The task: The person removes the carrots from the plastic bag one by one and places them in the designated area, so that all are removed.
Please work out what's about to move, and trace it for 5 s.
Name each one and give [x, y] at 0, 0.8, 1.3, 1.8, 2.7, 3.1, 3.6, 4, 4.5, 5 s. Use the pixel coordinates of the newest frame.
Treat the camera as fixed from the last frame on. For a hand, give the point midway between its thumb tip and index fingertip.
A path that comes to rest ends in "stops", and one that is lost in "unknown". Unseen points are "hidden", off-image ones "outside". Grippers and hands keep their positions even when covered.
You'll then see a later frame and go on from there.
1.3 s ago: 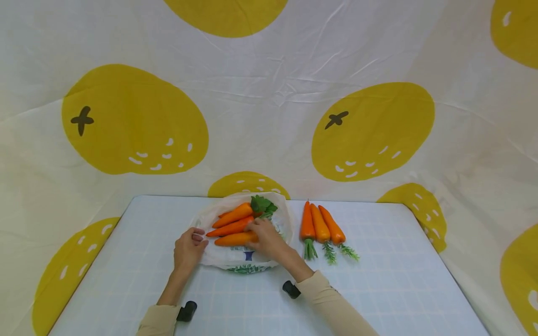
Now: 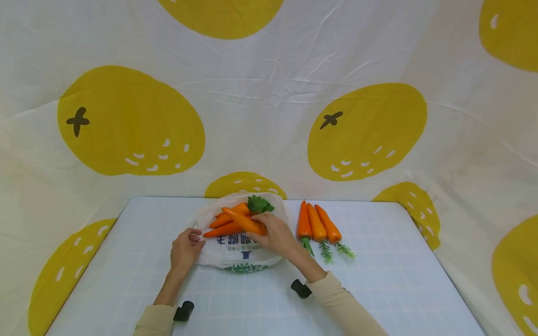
orange carrot with feathery leaves: [245, 222] [267, 197] [283, 188] [286, 188] [292, 190] [303, 188] [324, 188] [336, 192] [349, 193] [356, 196]
left hand: [198, 241] [198, 241] [198, 241] [253, 240] [273, 241] [271, 243] [273, 242] [278, 242] [280, 243] [290, 238]
right hand: [247, 229] [265, 205] [279, 196] [283, 195] [289, 197] [300, 194] [321, 195] [334, 198] [348, 198] [357, 201]

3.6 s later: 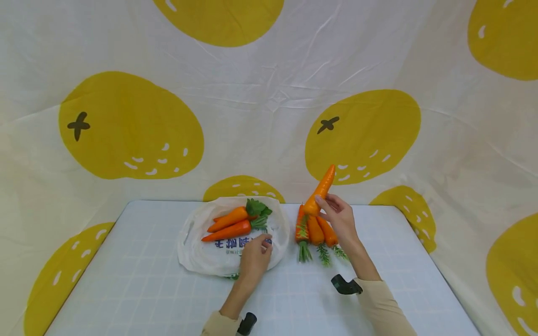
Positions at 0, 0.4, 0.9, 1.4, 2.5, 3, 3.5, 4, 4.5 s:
orange carrot with feathery leaves: [321, 191] [333, 195] [345, 196] [352, 199] [348, 212] [340, 222] [334, 225] stops
left hand: [271, 245] [276, 245] [279, 246] [288, 241] [283, 243] [284, 246] [277, 243] [245, 239] [217, 236]
right hand: [318, 198] [332, 201] [345, 201] [354, 204] [351, 216] [345, 224] [338, 227] [340, 224] [335, 216]

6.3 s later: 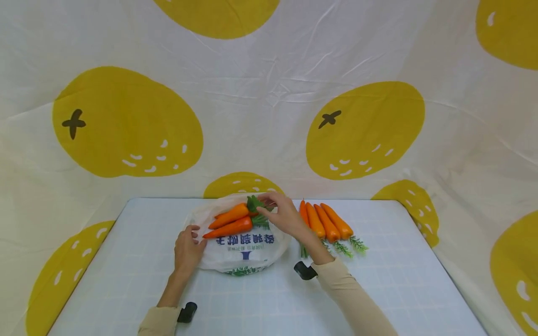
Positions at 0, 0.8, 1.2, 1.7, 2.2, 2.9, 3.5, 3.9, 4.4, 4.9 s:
red-orange carrot with green stalks: [230, 229] [230, 229] [229, 229] [229, 231] [230, 239] [232, 241] [243, 218] [259, 205] [280, 192] [297, 188]
left hand: [197, 237] [197, 237] [198, 237] [197, 236] [198, 226] [197, 228] stops
right hand: [256, 206] [229, 222] [226, 228] [228, 232] [229, 236] [232, 242] [243, 224] [255, 210] [279, 196] [298, 189]

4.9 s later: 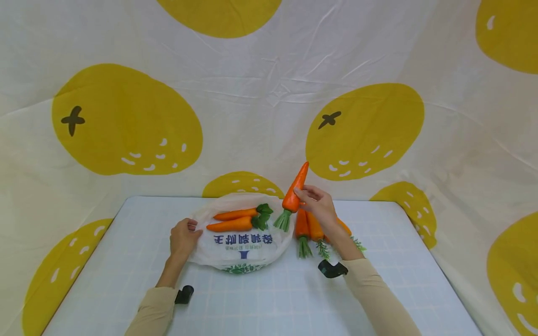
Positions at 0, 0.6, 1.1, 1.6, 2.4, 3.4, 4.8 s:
red-orange carrot with green stalks: [296, 189] [317, 188] [332, 192] [346, 196] [357, 203] [349, 218] [349, 222]
right hand: [297, 189] [321, 188] [336, 192] [349, 195] [360, 202] [351, 218] [349, 208]

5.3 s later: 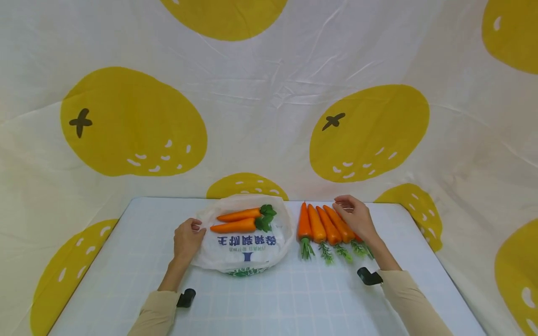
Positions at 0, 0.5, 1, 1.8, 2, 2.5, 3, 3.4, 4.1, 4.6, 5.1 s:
orange carrot with broad leaves: [235, 226] [235, 226] [235, 226] [235, 226] [235, 226] [235, 226] [234, 227] [234, 229] [236, 223] [245, 211] [260, 199]
right hand: [335, 204] [318, 199] [295, 196] [262, 205] [254, 209] [241, 217] [230, 226] [234, 229] [239, 227] [245, 220] [258, 207]

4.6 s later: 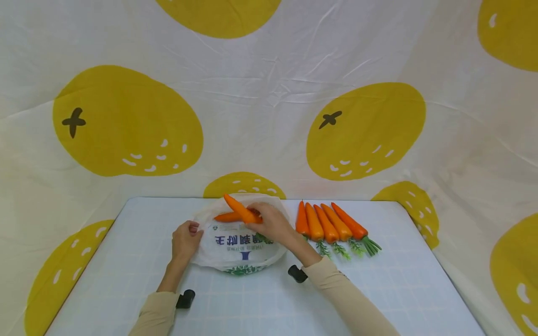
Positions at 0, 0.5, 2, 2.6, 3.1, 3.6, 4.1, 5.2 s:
orange carrot with broad leaves: [242, 210] [257, 198] [320, 186] [344, 191] [360, 195] [373, 198] hidden [366, 218]
right hand: [243, 219] [255, 206] [322, 190] [347, 195] [366, 199] [378, 201] unknown

